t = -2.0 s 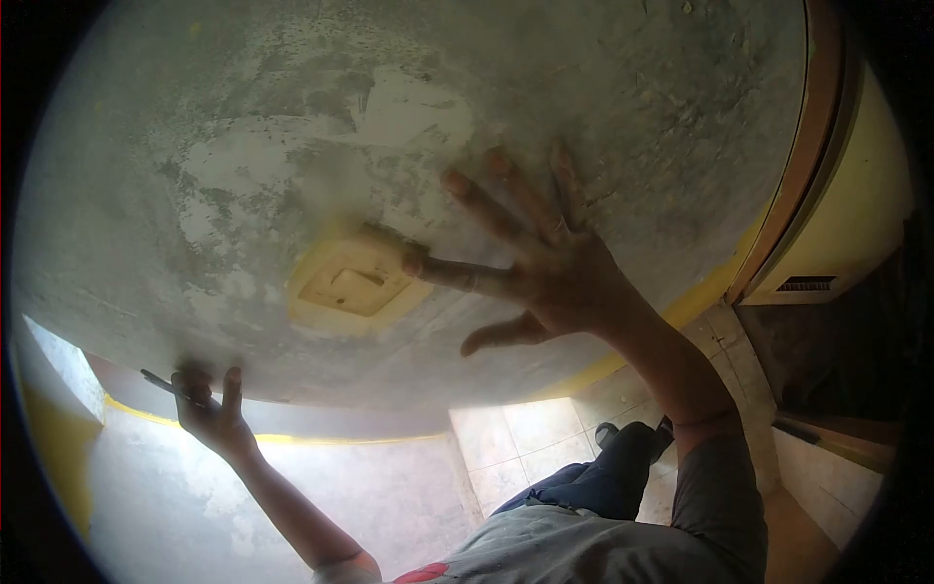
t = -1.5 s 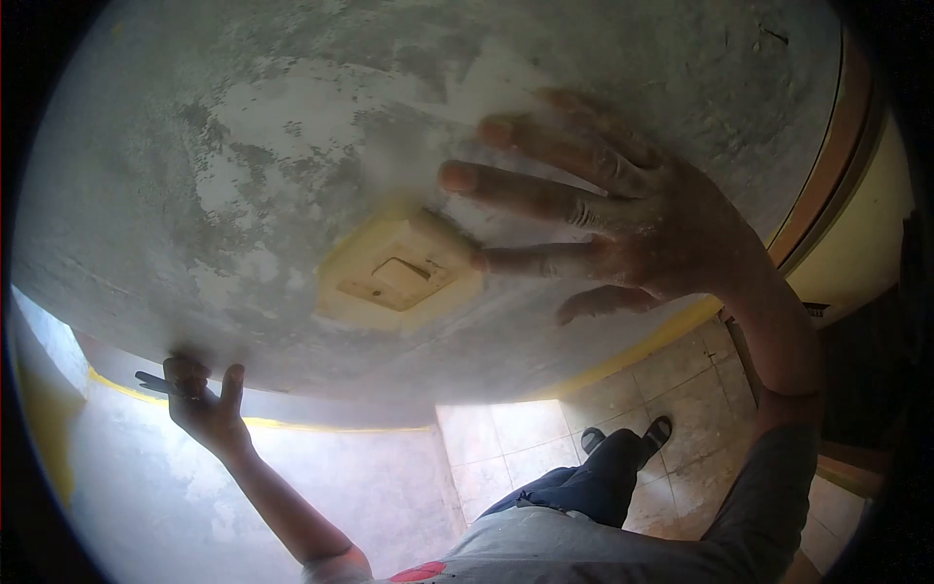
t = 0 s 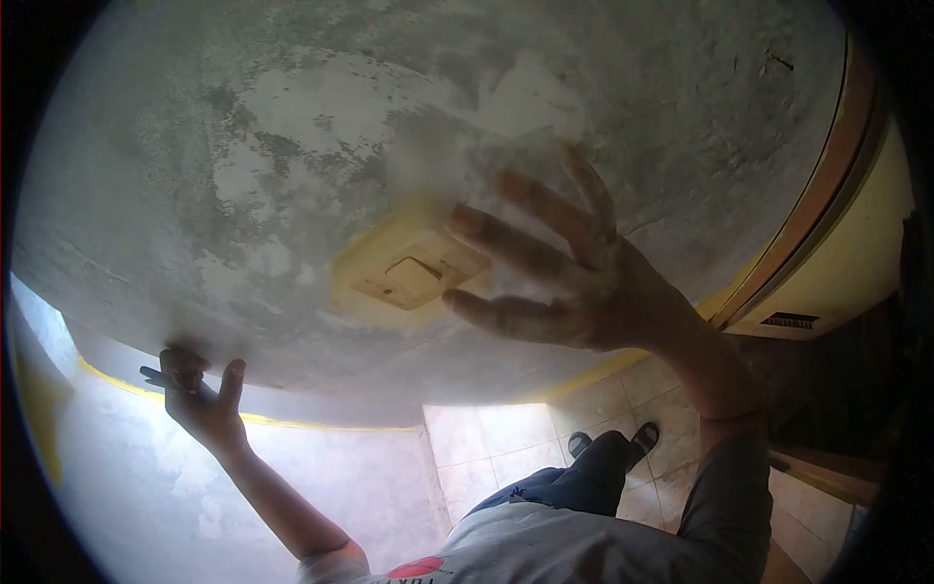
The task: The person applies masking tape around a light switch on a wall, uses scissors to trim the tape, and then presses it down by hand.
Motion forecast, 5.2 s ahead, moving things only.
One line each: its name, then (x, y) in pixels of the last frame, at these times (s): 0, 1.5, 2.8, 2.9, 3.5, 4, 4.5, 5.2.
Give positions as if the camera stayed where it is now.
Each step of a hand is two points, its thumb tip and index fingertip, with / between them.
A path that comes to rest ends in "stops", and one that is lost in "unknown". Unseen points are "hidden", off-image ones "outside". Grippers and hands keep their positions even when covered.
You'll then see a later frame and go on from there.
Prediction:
scissors: (166, 380) (172, 396) (295, 338) (294, 341) (286, 331) (288, 329) (284, 345) (377, 359)
left hand: (239, 351)/(204, 365) (247, 355)/(210, 366) (421, 298)/(311, 316) (417, 298)/(310, 317) (397, 305)/(300, 330) (394, 310)/(299, 328) (373, 368)/(290, 271) (350, 355)/(327, 242)
right hand: (488, 310)/(460, 301) (477, 265)/(492, 264) (454, 280)/(514, 183) (465, 278)/(521, 184) (488, 260)/(569, 92) (457, 270)/(530, 68) (458, 271)/(348, 226) (529, 265)/(383, 242)

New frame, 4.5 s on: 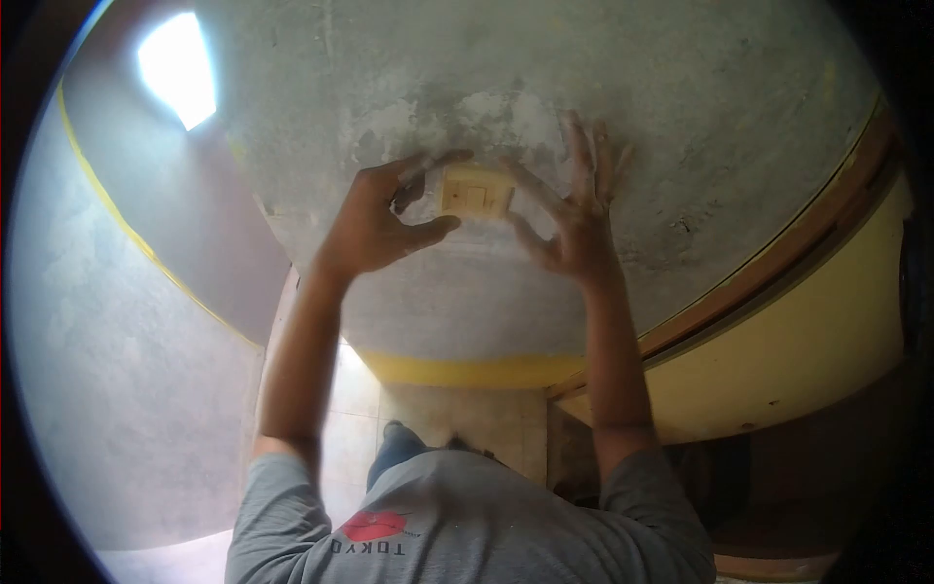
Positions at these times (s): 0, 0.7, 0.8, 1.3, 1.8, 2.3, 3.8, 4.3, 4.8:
scissors: (407, 178) (439, 220) (436, 222) (438, 233) (443, 231) (435, 245) (438, 257) (441, 265) (311, 341)
left hand: (447, 220)/(457, 153) (408, 212)/(475, 156) (406, 203)/(472, 160) (407, 202)/(464, 168) (390, 206)/(465, 173) (390, 229)/(453, 180) (397, 235)/(456, 174) (401, 244)/(457, 187) (340, 382)/(347, 335)
right hand: (510, 207)/(504, 161) (524, 228)/(493, 175) (526, 231)/(493, 174) (529, 239)/(490, 194) (519, 237)/(493, 182) (470, 250)/(512, 172) (458, 246)/(499, 191) (478, 239)/(501, 191) (416, 187)/(523, 156)

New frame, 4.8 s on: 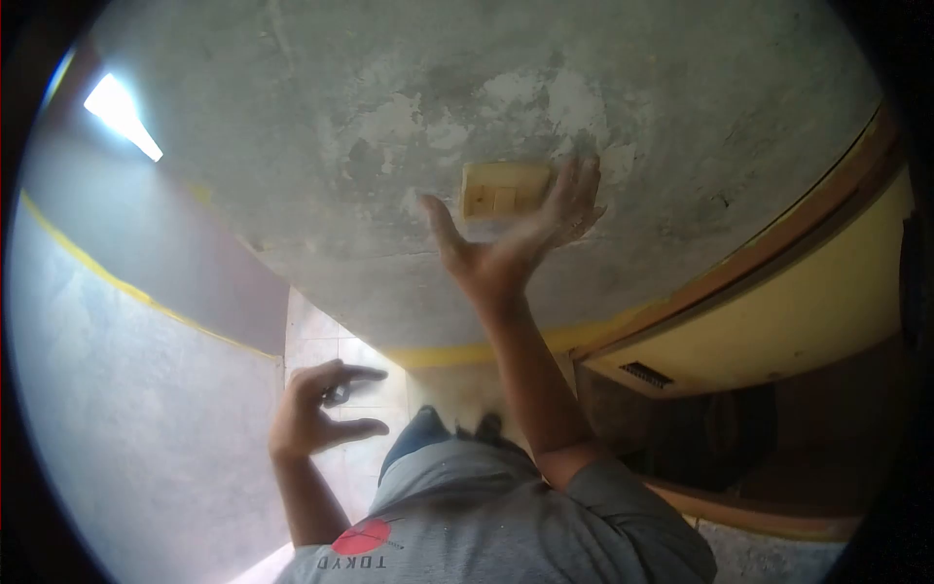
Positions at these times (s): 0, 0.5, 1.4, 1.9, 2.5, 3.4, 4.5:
scissors: (341, 391) (354, 378) (349, 378) (359, 384) (319, 373) (345, 388) (352, 398)
left hand: (383, 428)/(380, 377) (362, 405)/(359, 374) (357, 407)/(357, 386) (367, 409)/(362, 389) (331, 401)/(326, 383) (359, 410)/(355, 395) (366, 423)/(361, 407)
right hand: (430, 198)/(567, 152) (454, 179)/(557, 160) (439, 230)/(547, 198) (442, 210)/(540, 201) (455, 199)/(545, 200) (469, 202)/(546, 200) (486, 219)/(540, 199)

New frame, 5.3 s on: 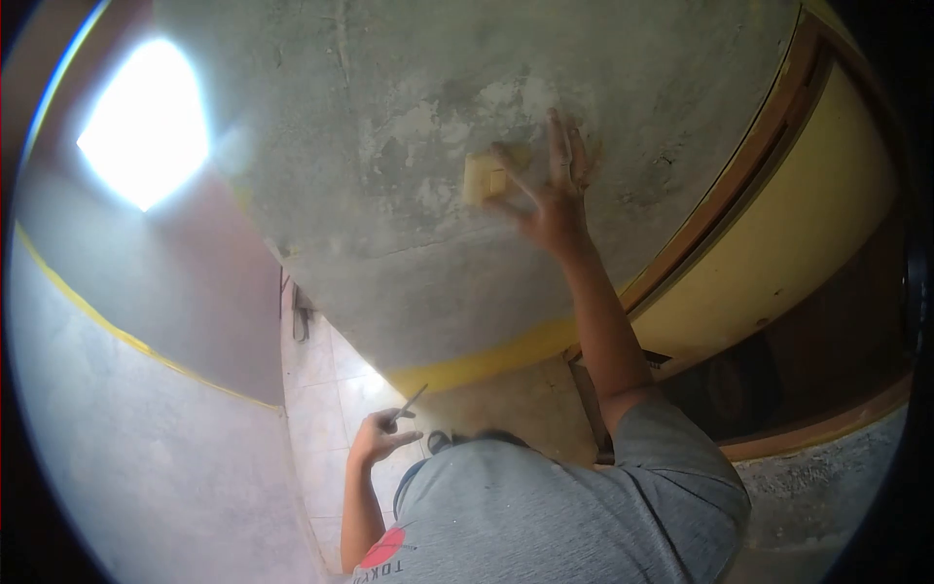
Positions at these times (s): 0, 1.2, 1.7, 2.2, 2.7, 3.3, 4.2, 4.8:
scissors: (403, 410) (432, 490) (402, 441) (380, 430) (409, 411) (434, 385) (578, 354) (666, 375)
left hand: (423, 432)/(411, 416) (457, 507)/(439, 494) (423, 462)/(411, 448) (395, 451)/(387, 438) (429, 427)/(418, 418) (454, 401)/(440, 395) (587, 371)/(565, 365) (670, 375)/(648, 372)
right hand: (488, 206)/(494, 148) (471, 203)/(490, 146) (461, 182)/(482, 145) (464, 180)/(490, 146) (534, 196)/(557, 147) (466, 200)/(486, 158) (526, 381)/(531, 335) (606, 463)/(604, 424)

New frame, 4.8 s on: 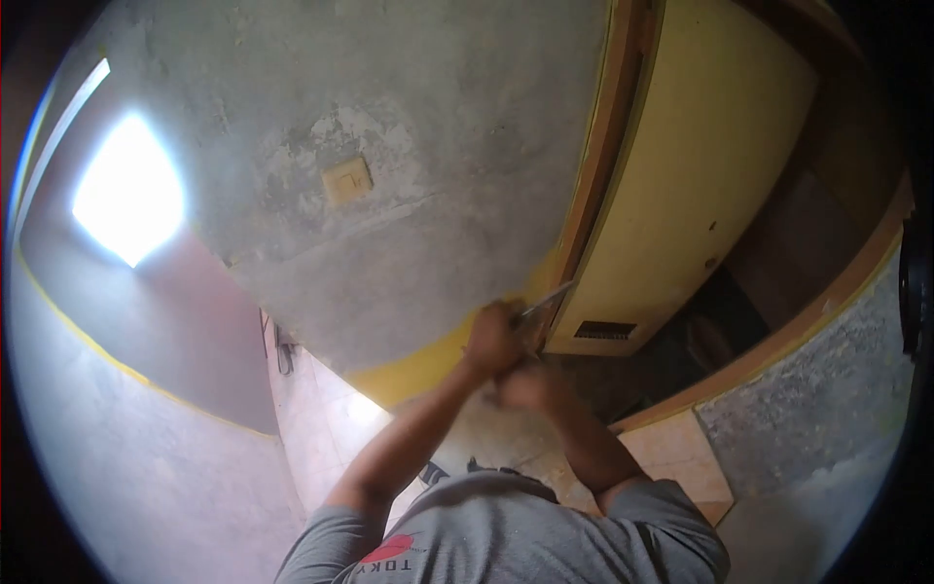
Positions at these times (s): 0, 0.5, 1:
scissors: (530, 310) (445, 449) (355, 463)
left hand: (530, 308)/(512, 310) (448, 446)/(459, 466) (350, 465)/(362, 446)
right hand: (501, 408)/(498, 373) (513, 460)/(496, 420) (368, 480)/(367, 473)

